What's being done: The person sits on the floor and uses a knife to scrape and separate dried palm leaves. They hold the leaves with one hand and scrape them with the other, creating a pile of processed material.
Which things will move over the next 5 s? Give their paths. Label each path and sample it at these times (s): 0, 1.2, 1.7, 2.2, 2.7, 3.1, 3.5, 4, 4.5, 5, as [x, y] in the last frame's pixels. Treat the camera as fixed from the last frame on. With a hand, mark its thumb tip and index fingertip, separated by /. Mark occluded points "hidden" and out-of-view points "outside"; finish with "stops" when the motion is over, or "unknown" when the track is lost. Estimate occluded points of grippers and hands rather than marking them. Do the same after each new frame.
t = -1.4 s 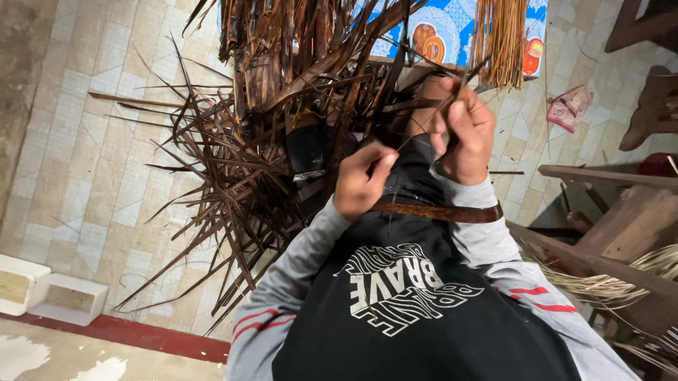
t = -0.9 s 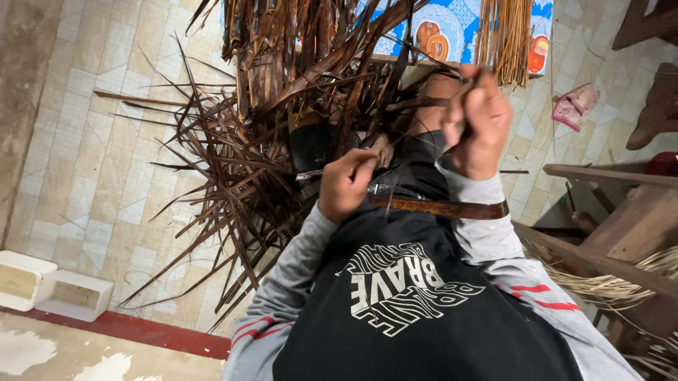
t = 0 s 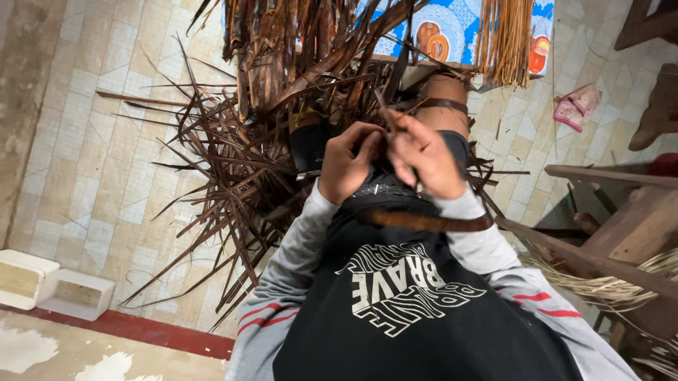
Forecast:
small knife: [392, 127] [450, 99] [406, 122] [390, 129] [399, 137] [388, 143] [385, 121] [378, 144] [404, 96] [419, 89]
thin palm leaf midrib: [408, 111] [428, 107] [433, 72] [331, 118] [418, 118] [410, 102] [408, 94] [402, 101] [397, 101] [406, 103]
left hand: [378, 133]/[386, 133] [380, 137]/[389, 137] [390, 137]/[394, 134] [346, 117]/[344, 114] [365, 154]/[364, 130] [373, 138]/[383, 137] [370, 138]/[380, 135] [367, 140]/[381, 134] [365, 144]/[374, 140] [374, 144]/[383, 139]
right hand: [399, 142]/[393, 112] [456, 107]/[434, 87] [416, 136]/[395, 106] [393, 141]/[380, 120] [410, 141]/[392, 135] [394, 152]/[379, 120] [390, 143]/[399, 88] [382, 161]/[375, 108] [414, 117]/[409, 88] [418, 102]/[406, 83]

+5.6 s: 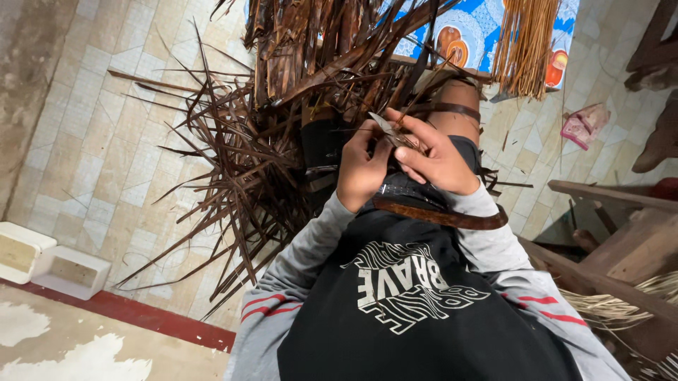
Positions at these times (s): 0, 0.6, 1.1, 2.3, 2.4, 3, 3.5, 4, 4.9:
small knife: [392, 133] [437, 79] [417, 89] [426, 86] [465, 72] [452, 84] [480, 56] [457, 68] [529, 81]
left hand: [386, 134]/[393, 132] [384, 142]/[394, 138] [378, 142]/[385, 136] [385, 143]/[393, 142] [382, 145]/[390, 144] [380, 142]/[383, 141] [378, 145]/[386, 145] [366, 146]/[368, 143] outside
right hand: [396, 152]/[389, 111] [435, 100]/[423, 75] [421, 111]/[413, 84] [430, 98]/[420, 133] [459, 78]/[447, 79] [447, 86]/[448, 84] [478, 60]/[464, 49] [454, 70]/[443, 70] [511, 80]/[507, 93]

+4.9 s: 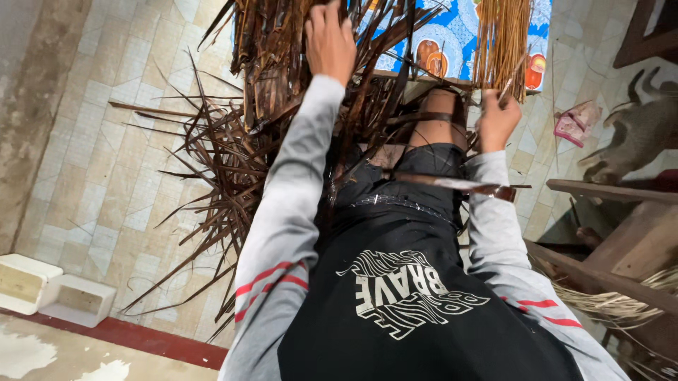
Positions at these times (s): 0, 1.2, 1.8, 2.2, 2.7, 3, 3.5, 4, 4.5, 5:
small knife: [507, 87] [401, 113] [390, 124] [397, 121] [408, 116] [422, 103] [404, 117] [409, 116] [447, 82] [413, 92]
long dried brown palm leaf: hidden [406, 77] [404, 86] [414, 81] [430, 74] [434, 80] [437, 73] [456, 75] [455, 81] [441, 79]
left hand: [348, 20]/[340, 4] [393, 127]/[396, 117] [392, 135]/[394, 135] [393, 136]/[397, 138] [398, 148]/[402, 146] [390, 164]/[395, 164] [394, 159]/[401, 158] [389, 155]/[395, 158] [377, 172]/[380, 169] [399, 119]/[406, 112]
right hand: [491, 87]/[488, 100] [414, 128]/[402, 103] [400, 139]/[388, 117] [406, 136]/[397, 115] [414, 136]/[406, 107] [426, 115]/[412, 107] [412, 132]/[406, 140] [414, 138]/[407, 123] [446, 93]/[431, 99] [411, 103]/[409, 120]

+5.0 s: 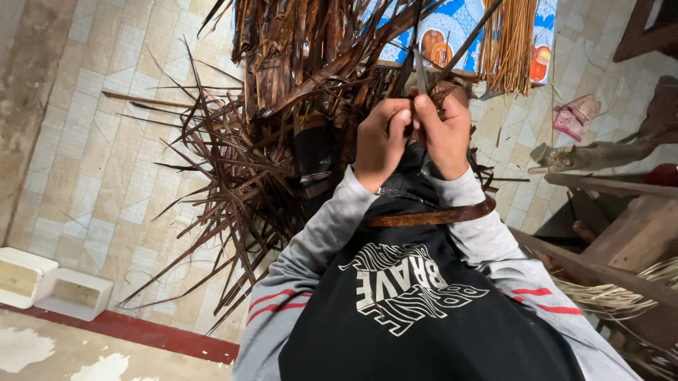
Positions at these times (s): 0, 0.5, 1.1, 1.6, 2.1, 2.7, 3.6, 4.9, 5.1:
small knife: [421, 79] [436, 68] [442, 73] [422, 83] [407, 101] [467, 77] [477, 73] [514, 54] [463, 97]
long dried brown palm leaf: [450, 66] [448, 69] [458, 70] [455, 59] [474, 61] [482, 68] [491, 71] [505, 69] [497, 75]
left hand: [406, 107]/[413, 100] [373, 148]/[380, 143] [380, 145]/[386, 140] [386, 140]/[395, 132] [375, 144]/[384, 132] [362, 156]/[369, 143] [363, 153]/[369, 135] [363, 157]/[371, 153] [369, 147]/[377, 141]
right hand: [419, 91]/[416, 108] [437, 77]/[425, 78] [442, 81]/[430, 82] [422, 100]/[415, 97] [398, 124]/[402, 143] [467, 77]/[446, 94] [475, 85]/[458, 81] [509, 75]/[484, 72] [449, 97]/[437, 151]

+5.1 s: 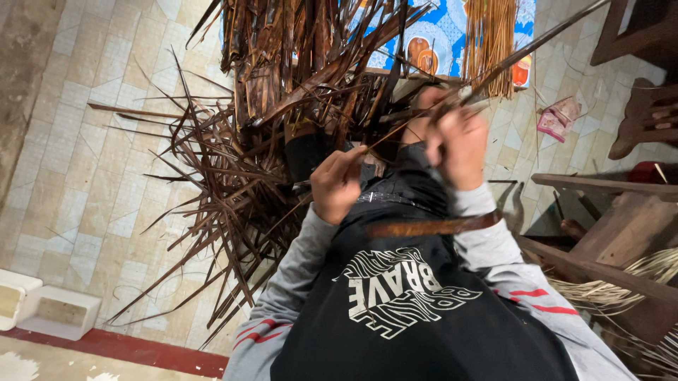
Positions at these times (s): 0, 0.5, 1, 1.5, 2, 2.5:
small knife: [450, 104] [462, 107] [492, 102] [473, 116] [446, 118] [429, 114]
long dried brown palm leaf: [482, 83] [462, 83] [482, 84] [467, 84] [469, 82] [474, 87]
left hand: [361, 154]/[368, 148] [374, 163]/[382, 155] [388, 166]/[388, 143] [393, 155]/[411, 141] [369, 158]/[386, 145] [372, 155]/[385, 142]
right hand: [436, 104]/[427, 157] [446, 110]/[428, 101] [484, 99]/[460, 85] [458, 116]/[435, 101] [447, 131]/[431, 97] [429, 129]/[421, 95]

